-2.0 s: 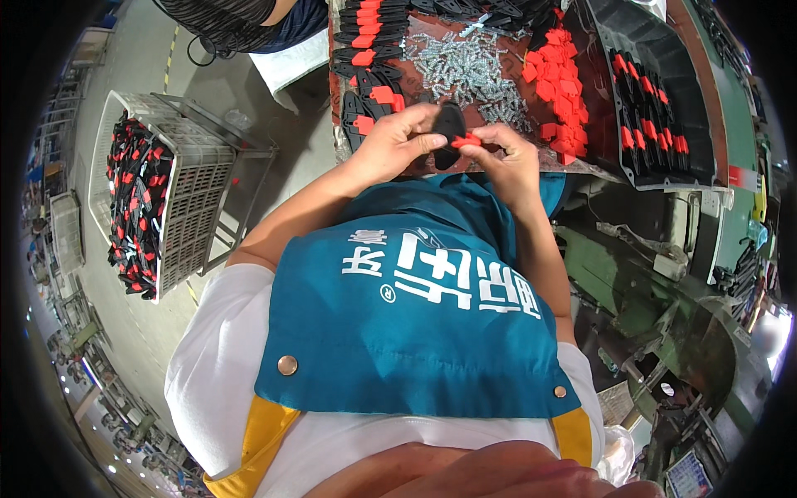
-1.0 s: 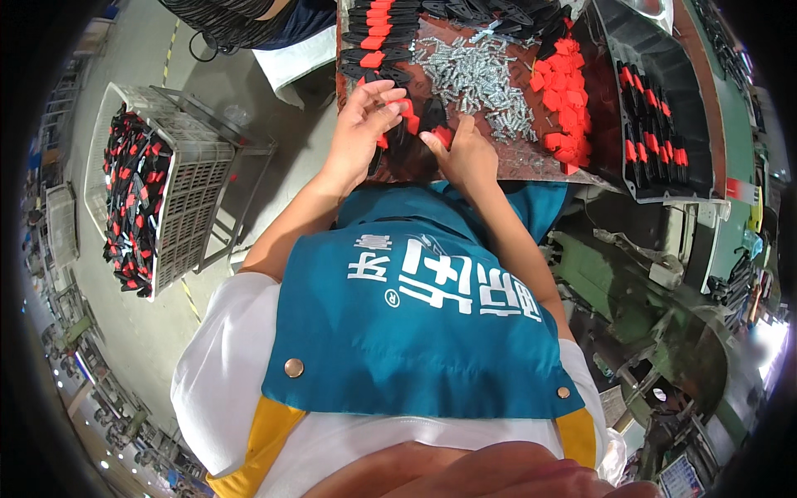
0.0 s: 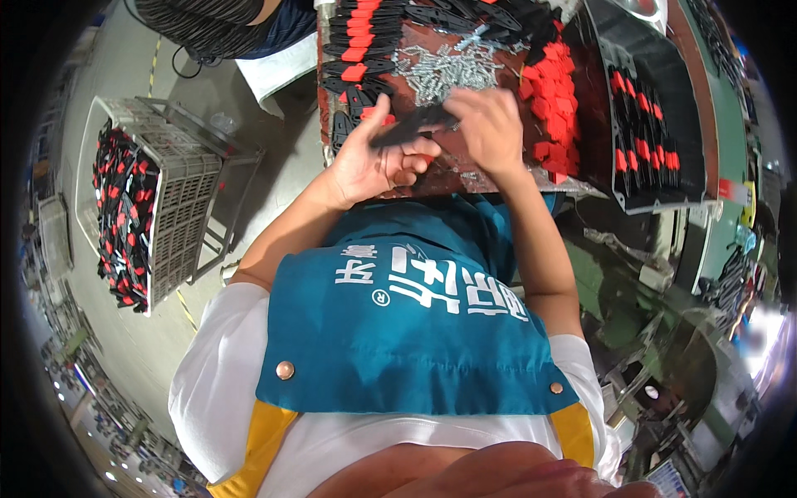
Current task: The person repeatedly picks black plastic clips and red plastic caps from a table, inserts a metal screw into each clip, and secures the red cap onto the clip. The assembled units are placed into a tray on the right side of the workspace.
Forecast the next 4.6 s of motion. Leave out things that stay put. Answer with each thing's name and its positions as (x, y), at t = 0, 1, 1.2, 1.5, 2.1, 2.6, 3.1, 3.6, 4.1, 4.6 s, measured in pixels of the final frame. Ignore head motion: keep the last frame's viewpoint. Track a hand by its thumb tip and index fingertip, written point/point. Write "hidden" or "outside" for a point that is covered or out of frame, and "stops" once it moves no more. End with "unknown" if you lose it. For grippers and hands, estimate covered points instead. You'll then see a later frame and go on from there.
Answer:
black plastic clip: (413, 126) (449, 149) (450, 153) (450, 155) (440, 142) (440, 145) (426, 132) (434, 139) (438, 143) (441, 144)
red plastic cap: hidden hidden hidden hidden hidden (531, 105) (462, 137) (459, 147) (463, 152) (462, 158)
small metal screw: hidden (462, 151) (460, 158) (458, 161) (457, 146) (460, 147) (442, 127) hidden hidden hidden
left hand: (389, 103)/(435, 126) (443, 150)/(440, 146) (448, 158)/(441, 150) (445, 161)/(440, 149) (436, 147)/(435, 138) (436, 145)/(436, 139) (426, 135)/(424, 118) (431, 150)/(432, 124) (433, 151)/(433, 123) (438, 152)/(446, 124)
right hand: (465, 111)/(456, 95) (470, 162)/(472, 155) (469, 167)/(471, 160) (471, 162)/(470, 155) (529, 107)/(544, 99) (533, 109)/(544, 102) (470, 142)/(471, 129) (465, 157)/(467, 144) (470, 160)/(473, 146) (469, 163)/(469, 151)

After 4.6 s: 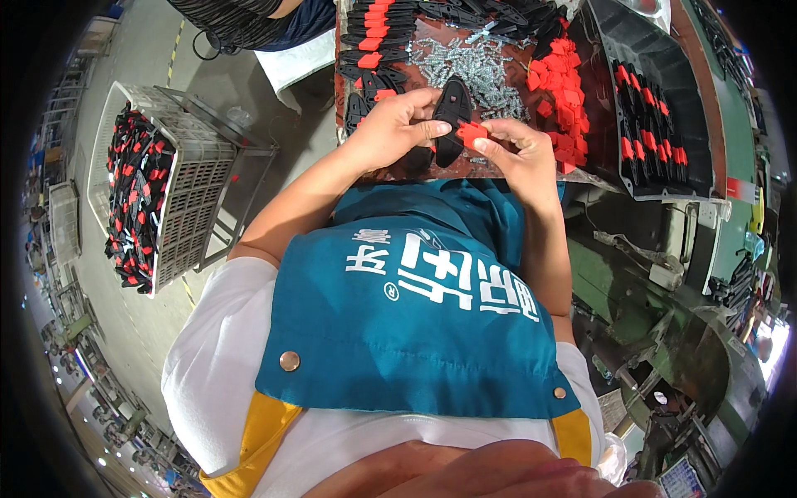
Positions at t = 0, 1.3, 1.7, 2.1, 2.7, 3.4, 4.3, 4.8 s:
black plastic clip: (451, 121) (424, 134) (423, 139) (423, 139) (423, 139) hidden hidden hidden
red plastic cap: (471, 134) (432, 139) (433, 138) (433, 138) (433, 138) hidden hidden hidden
black plastic clip: hidden hidden hidden (451, 41) (442, 102) (470, 131) (470, 131) (472, 119)
left hand: (447, 127)/(456, 103) (387, 86)/(393, 74) (384, 81)/(392, 76) (415, 76)/(422, 72) (434, 98)/(441, 95) (467, 135)/(476, 107) (471, 125)/(471, 125) (466, 122)/(473, 113)
right hand: (477, 140)/(478, 130) (429, 123)/(466, 114) (453, 26)/(464, 14) (455, 61)/(460, 57) (513, 131)/(517, 127) (497, 143)/(499, 142) (504, 143)/(504, 135) (501, 131)/(499, 126)

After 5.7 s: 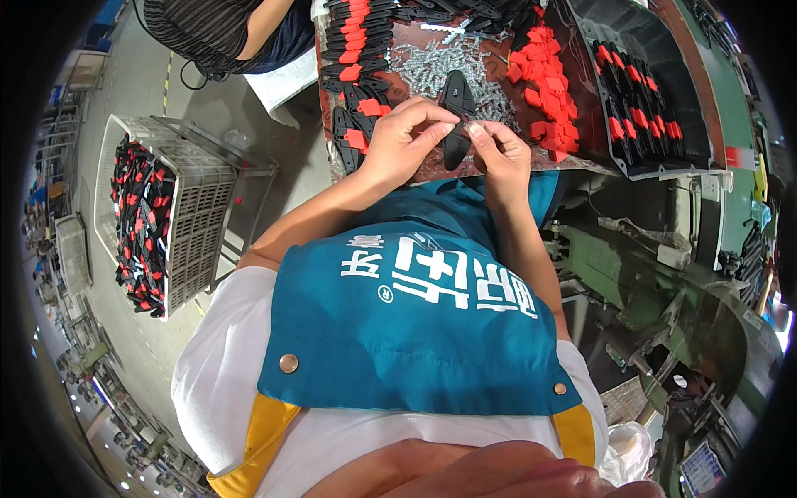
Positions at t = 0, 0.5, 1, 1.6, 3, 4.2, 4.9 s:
black plastic clip: (456, 120) (425, 105) (431, 108) (438, 111) (428, 106) (400, 129) hidden
red plastic cap: hidden hidden (513, 89) (470, 120) (442, 109) (407, 123) hidden
black plastic clip: hidden hidden hidden hidden hidden (444, 33) (413, 114)
left hand: (448, 125)/(451, 118) (418, 107)/(420, 101) (427, 113)/(415, 83) (434, 119)/(428, 98) (407, 106)/(405, 91) (359, 95)/(362, 86) (416, 110)/(420, 105)
right hand: (474, 129)/(466, 127) (515, 85)/(517, 78) (517, 85)/(516, 85) (481, 123)/(480, 114) (427, 131)/(455, 112) (455, 31)/(443, 27) (532, 105)/(533, 99)

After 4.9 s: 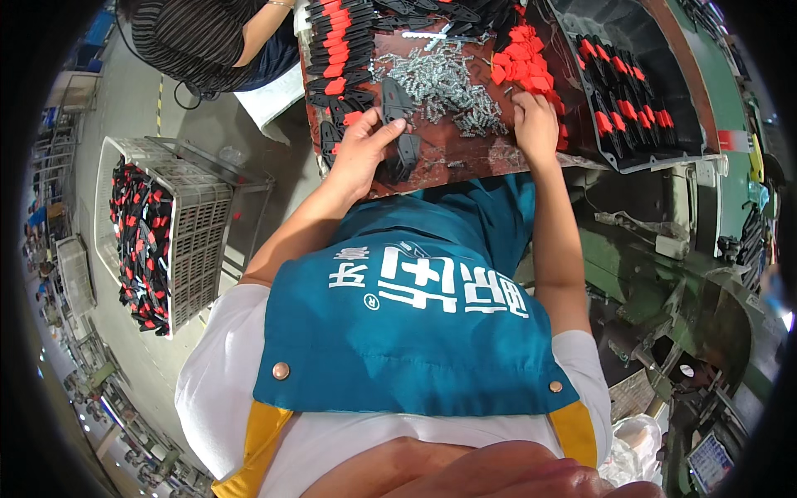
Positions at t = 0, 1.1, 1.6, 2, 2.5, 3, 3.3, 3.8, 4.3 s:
black plastic clip: (398, 124) (424, 132) (422, 135) (418, 132) (413, 125) (420, 126) (429, 134) (436, 142) (442, 152)
small metal screw: hidden (446, 130) (439, 136) (434, 132) (432, 120) (437, 126) (442, 139) hidden hidden
red plastic cap: hidden hidden hidden (525, 127) (457, 127) (460, 134) (457, 142) (458, 152) (445, 159)
left hand: (401, 121)/(405, 115) (421, 135)/(424, 128) (426, 136)/(423, 134) (417, 134)/(420, 125) (416, 128)/(413, 113) (425, 134)/(421, 119) (426, 147)/(424, 126) (434, 152)/(435, 124) (433, 167)/(438, 139)
right hand: (519, 106)/(519, 100) (449, 135)/(446, 128) (462, 135)/(460, 123) (531, 127)/(527, 120) (455, 134)/(451, 113) (461, 139)/(461, 125) (459, 147)/(458, 131) (464, 157)/(463, 140) (448, 160)/(449, 143)

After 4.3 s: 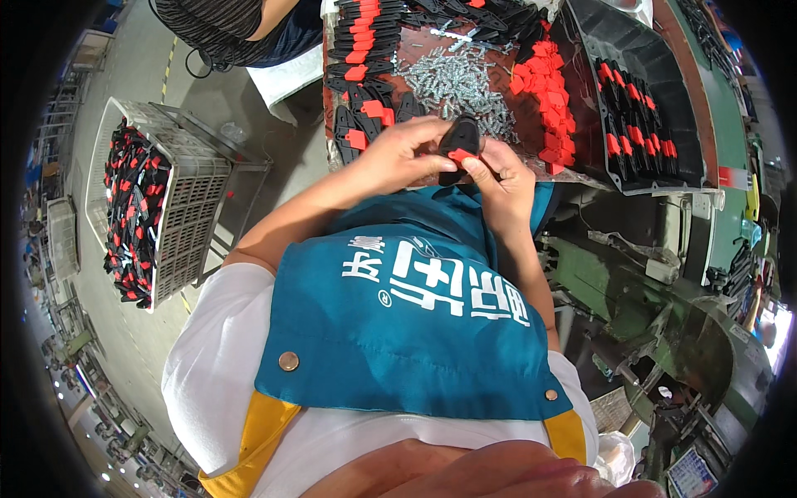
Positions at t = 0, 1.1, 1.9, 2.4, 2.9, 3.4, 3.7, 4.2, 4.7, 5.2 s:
black plastic clip: (458, 151) (404, 124) hidden hidden hidden hidden hidden hidden hidden hidden
red plastic cap: (461, 158) (414, 124) hidden hidden hidden hidden hidden hidden hidden hidden
stack of black clips with red caps: hidden (405, 130) (413, 126) (484, 104) (455, 105) (547, 126) (520, 108) (512, 107) (595, 87) (672, 94)
left hand: (448, 165)/(456, 138) (376, 129)/(343, 98) (384, 133)/(376, 101) (377, 126)/(361, 90) (464, 131)/(485, 110) (496, 124)/(488, 56) (503, 93)/(525, 100) (521, 144)/(513, 98) (595, 141)/(574, 58) (448, 30)/(438, 18)
right hand: (464, 160)/(467, 143) (398, 134)/(435, 128) (405, 129)/(416, 127) (467, 113)/(495, 91) (459, 137)/(499, 78) (496, 130)/(562, 100) (480, 130)/(534, 100) (549, 139)/(541, 107) (620, 95)/(588, 83) (678, 85)/(668, 90)

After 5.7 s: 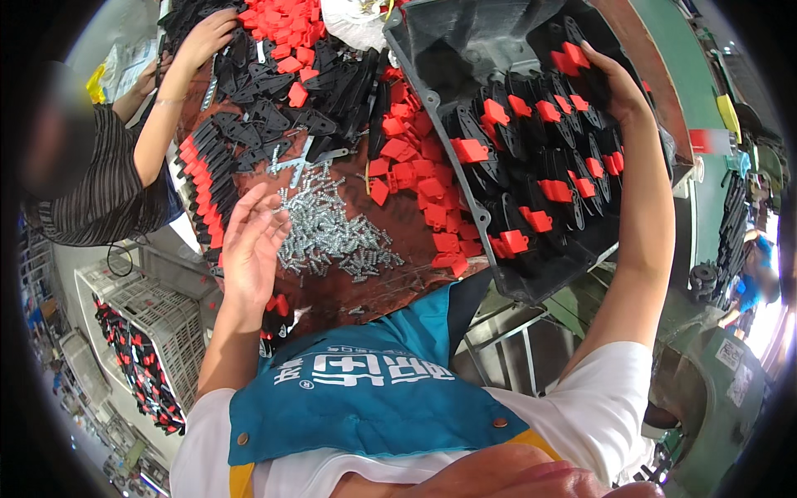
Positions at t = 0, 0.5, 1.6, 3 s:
stack of black clips with red caps: (578, 60) (439, 42) (430, 71) hidden
left hand: (264, 213)/(263, 186) (260, 216)/(262, 195) (261, 221)/(263, 202) (269, 298)/(243, 279)
right hand: (584, 42)/(571, 55) (447, 26)/(441, 27) (423, 42)/(437, 56) (278, 273)/(294, 264)

